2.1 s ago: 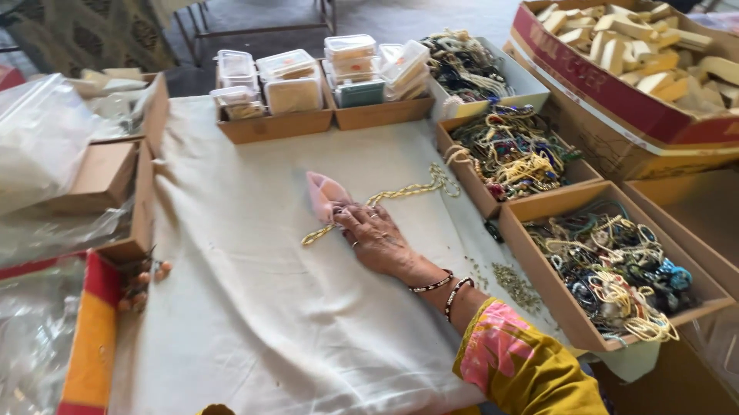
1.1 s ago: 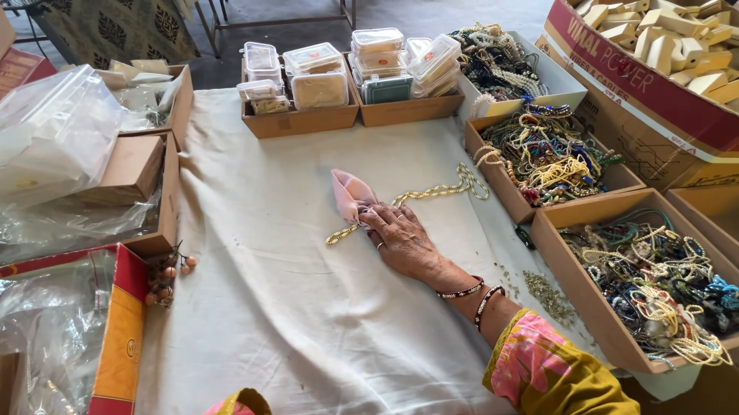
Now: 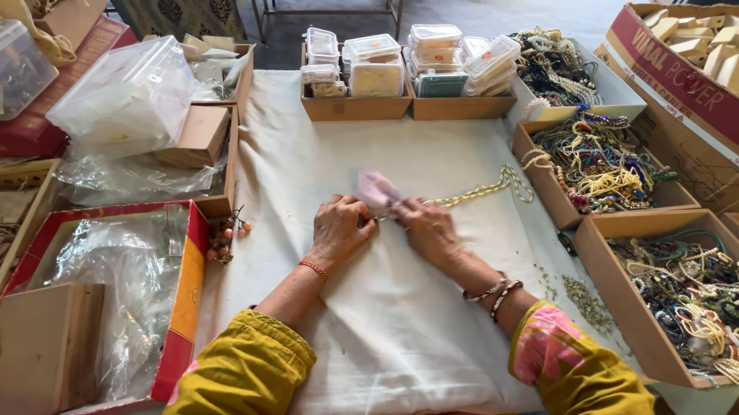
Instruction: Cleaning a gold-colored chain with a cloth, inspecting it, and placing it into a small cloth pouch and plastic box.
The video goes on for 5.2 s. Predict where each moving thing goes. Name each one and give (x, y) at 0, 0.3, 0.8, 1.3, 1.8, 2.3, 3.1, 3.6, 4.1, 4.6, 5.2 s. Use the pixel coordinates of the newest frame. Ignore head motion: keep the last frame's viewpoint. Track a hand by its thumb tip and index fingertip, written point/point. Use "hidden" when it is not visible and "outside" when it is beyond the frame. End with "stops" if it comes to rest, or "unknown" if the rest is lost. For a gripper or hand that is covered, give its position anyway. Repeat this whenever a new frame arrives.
gold bead chain: (460, 199) (434, 200) (463, 193) (439, 196) (463, 189) (477, 187) (463, 187) (435, 200) (407, 211) (423, 201) (432, 199)
pink cleaning cloth: (379, 190) (456, 168) (383, 187) (463, 160) (381, 219) (429, 178) (422, 184) (489, 180) (421, 198) (450, 175) (499, 181)
left hand: (371, 223)/(366, 221) (372, 221)/(366, 221) (377, 222)/(372, 218) (368, 214)/(361, 208) (382, 213)/(389, 188) (387, 227)/(386, 208) (379, 220)/(376, 216) (373, 219)/(367, 222) (378, 223)/(370, 223) (356, 210)/(351, 201) (358, 210)/(351, 209)
right hand: (404, 216)/(395, 208) (487, 186)/(484, 180) (409, 210)/(402, 203) (471, 178)/(469, 171) (388, 235)/(378, 211) (422, 191)/(428, 173) (433, 197)/(419, 184) (484, 183)/(476, 175) (433, 208)/(414, 199) (455, 191)/(441, 177) (497, 184)/(488, 177)

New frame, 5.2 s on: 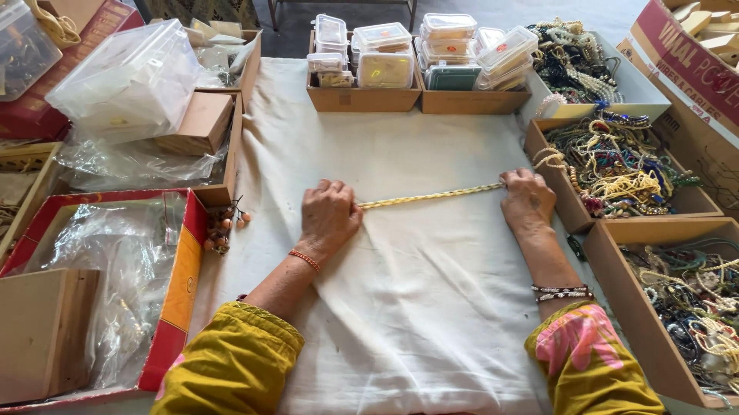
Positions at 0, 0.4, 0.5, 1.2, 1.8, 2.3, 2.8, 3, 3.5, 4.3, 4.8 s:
gold bead chain: (433, 196) (456, 190) (415, 197) (461, 189) (415, 198) (423, 196) (380, 203) (409, 196) (402, 198) (406, 198) (416, 197)
pink cleaning cloth: (506, 180) (461, 199) (490, 202) (475, 200) (459, 171) (540, 190) (426, 184) (473, 172) (430, 172) (453, 164) (498, 167)
right hand: (504, 183)/(494, 176) (426, 208)/(405, 196) (446, 196)/(427, 188) (438, 206)/(412, 192) (470, 192)/(454, 174) (500, 184)/(482, 178) (407, 206)/(397, 196) (462, 189)/(449, 182) (433, 188)/(424, 178) (457, 179)/(444, 169) (488, 184)/(475, 174)

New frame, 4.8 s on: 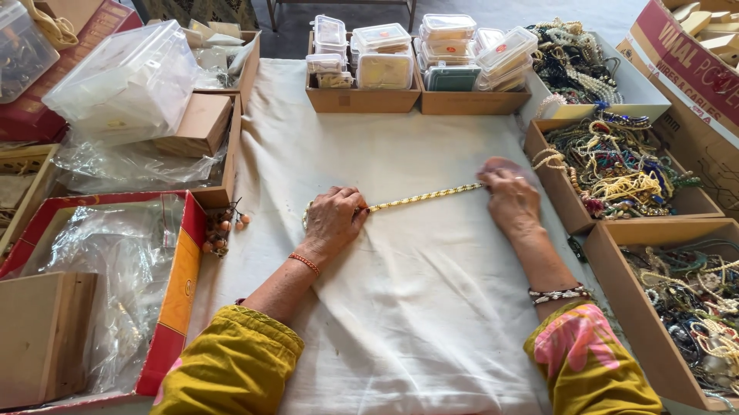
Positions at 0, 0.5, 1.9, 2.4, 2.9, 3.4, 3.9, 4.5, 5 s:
gold bead chain: (418, 198) (455, 190) (420, 198) (405, 200) (444, 196) (422, 203) (394, 203) (406, 214) (420, 200)
pink cleaning cloth: (499, 168) (412, 197) (492, 168) (454, 174) (402, 191) (512, 172) (423, 183) (541, 209) (541, 209)
left hand: (367, 211)/(362, 209) (367, 211)/(362, 209) (368, 214)/(364, 209) (367, 216)/(363, 212) (370, 217)/(364, 214) (371, 217)/(362, 215) (370, 217)/(363, 214) (384, 217)/(380, 214) (360, 199)/(360, 188)
right hand: (489, 185)/(476, 176) (416, 215)/(392, 202) (491, 181)/(478, 168) (469, 197)/(441, 182) (425, 211)/(400, 193) (510, 188)/(491, 173) (438, 208)/(412, 197) (420, 213)/(422, 192) (507, 168)/(509, 163)

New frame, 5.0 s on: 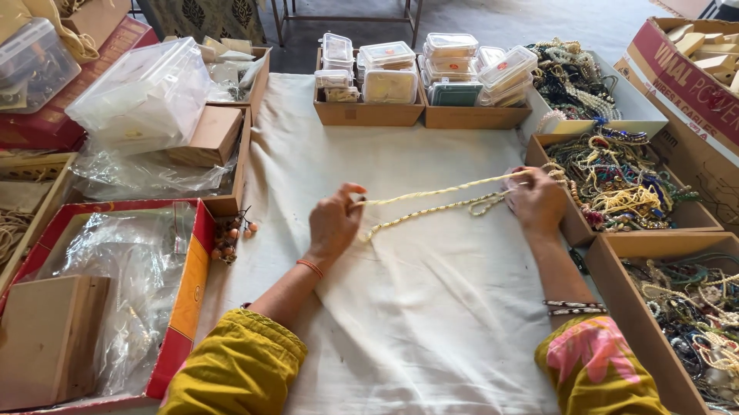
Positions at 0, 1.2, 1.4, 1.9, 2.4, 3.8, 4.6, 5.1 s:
gold bead chain: (427, 203) (413, 208) (413, 208) (413, 208) (413, 208) (419, 219) (421, 214) (426, 211)
pink cleaning cloth: (515, 181) (515, 181) (515, 181) (515, 181) (545, 206) (424, 182) (444, 194) (468, 198)
left hand: (366, 204)/(366, 194) (365, 201)/(361, 181) (381, 204)/(373, 177) (409, 235)/(408, 233) (364, 211)/(362, 192) (399, 226)/(389, 189) (390, 229)/(390, 217) (380, 227)/(372, 228)
right hand: (510, 177)/(512, 172) (507, 186)/(510, 171) (423, 225)/(419, 213) (392, 266)/(393, 265) (493, 195)/(495, 188) (455, 207)/(443, 194) (439, 200)/(436, 180) (468, 200)/(461, 196)

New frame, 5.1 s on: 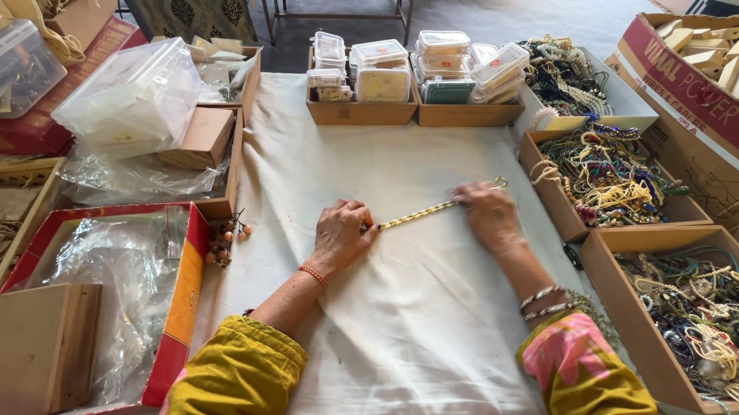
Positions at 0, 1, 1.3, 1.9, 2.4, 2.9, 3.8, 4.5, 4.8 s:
gold bead chain: (425, 212) (437, 214) (460, 205) (442, 209) (430, 206) (464, 204) (437, 206) (432, 203) (430, 205)
pink cleaning cloth: (464, 196) (501, 186) (400, 211) (502, 177) (463, 192) (402, 212) (486, 185) (489, 187) (441, 186)
left hand: (376, 227)/(368, 227) (378, 229)/(372, 222) (375, 224)/(374, 217) (375, 221)/(370, 213) (374, 220)/(366, 220) (378, 226)/(373, 221) (391, 232)/(390, 212) (370, 221)/(363, 222) (375, 220)/(369, 209)
right hand: (464, 197)/(456, 193) (496, 189)/(495, 182) (426, 213)/(404, 199) (497, 185)/(487, 174) (472, 201)/(453, 190) (427, 212)/(407, 200) (488, 192)/(484, 179) (488, 202)/(478, 183) (452, 202)/(435, 185)

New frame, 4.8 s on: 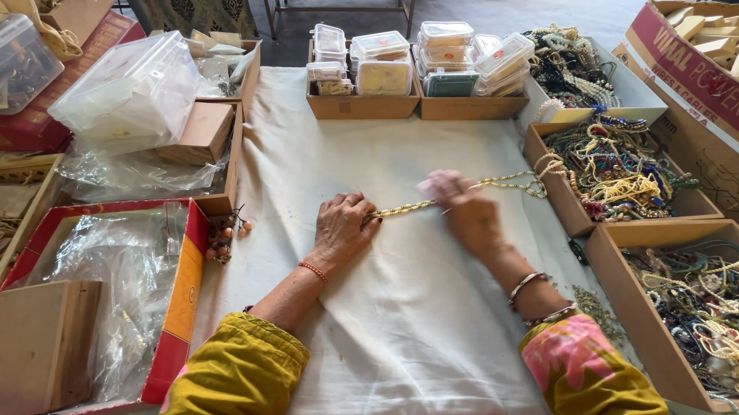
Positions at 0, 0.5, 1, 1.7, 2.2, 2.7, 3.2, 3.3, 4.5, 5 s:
gold bead chain: (425, 204) (436, 203) (432, 197) (431, 209) (431, 203) (424, 201) (429, 204) (426, 205) (422, 206) (452, 201)
pink cleaning cloth: (436, 184) (500, 196) (400, 214) (457, 176) (497, 206) (394, 220) (487, 183) (470, 175) (471, 190) (405, 204)
right hand: (452, 200)/(435, 183) (499, 188)/(490, 177) (422, 224)/(401, 210) (464, 195)/(452, 179) (492, 188)/(487, 179) (415, 232)/(393, 218) (480, 188)/(481, 174) (467, 190)/(463, 176) (469, 199)/(461, 184) (436, 215)/(409, 195)

